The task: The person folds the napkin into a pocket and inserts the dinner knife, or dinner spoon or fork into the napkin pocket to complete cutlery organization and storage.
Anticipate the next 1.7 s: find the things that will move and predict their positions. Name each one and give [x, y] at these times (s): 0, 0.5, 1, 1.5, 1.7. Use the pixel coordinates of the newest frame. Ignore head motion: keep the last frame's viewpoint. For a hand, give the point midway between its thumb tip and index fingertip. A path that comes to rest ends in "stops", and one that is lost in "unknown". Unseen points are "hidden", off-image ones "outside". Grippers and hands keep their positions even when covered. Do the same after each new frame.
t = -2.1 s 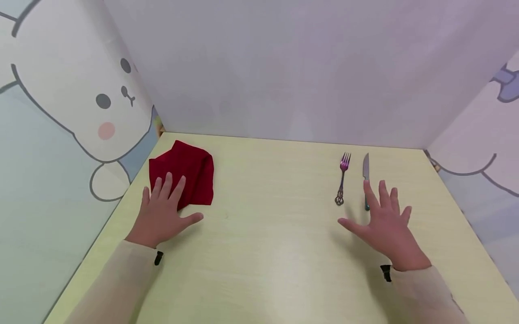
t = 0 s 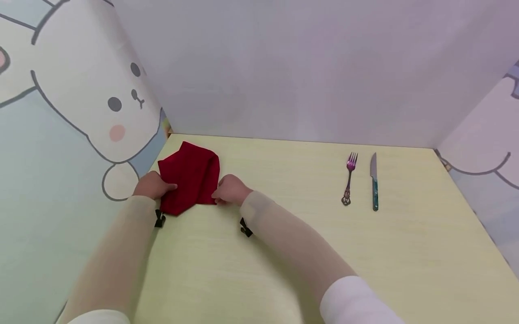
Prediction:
red cloth napkin: [190, 176] [189, 176] [188, 174] [192, 170] [199, 168]
left hand: [166, 189] [165, 191] [163, 186] [163, 173] [163, 166]
right hand: [213, 199] [205, 202] [210, 184] [225, 171] [244, 158]

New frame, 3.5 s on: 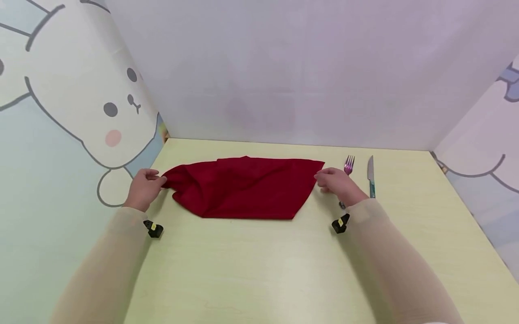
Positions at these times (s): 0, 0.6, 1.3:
right hand: [318, 176] [303, 190] [295, 196]

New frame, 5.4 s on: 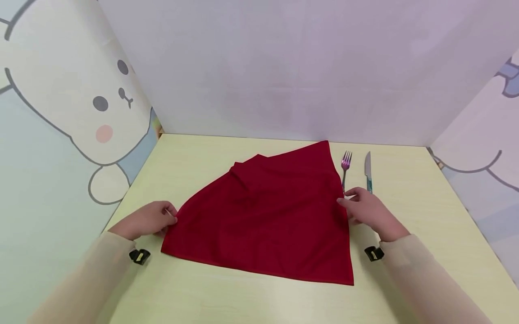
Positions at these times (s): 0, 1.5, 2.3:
left hand: [173, 222] [234, 167] [228, 144]
right hand: [344, 200] [306, 220] unknown

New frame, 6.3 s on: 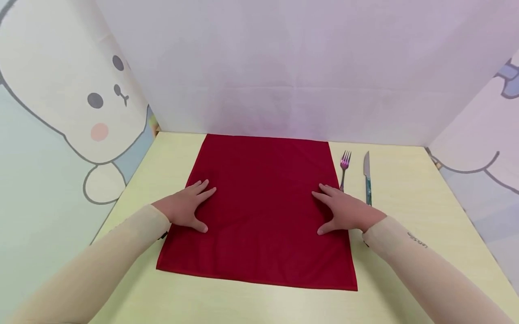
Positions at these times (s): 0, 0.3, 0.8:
left hand: [209, 212] [208, 213] [208, 193]
right hand: [316, 215] [318, 216] [318, 199]

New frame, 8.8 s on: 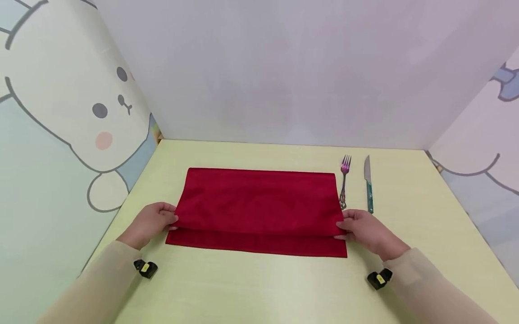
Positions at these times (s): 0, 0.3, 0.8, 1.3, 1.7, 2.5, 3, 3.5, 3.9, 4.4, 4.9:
left hand: [173, 218] [167, 226] [166, 234] [165, 237] [166, 241] [168, 244] [181, 242] [183, 244] [202, 212] [256, 194] [264, 202]
right hand: [339, 227] [341, 239] [345, 246] [345, 255] [345, 259] [346, 260] [331, 260] [329, 260] [313, 223] [277, 198] [271, 200]

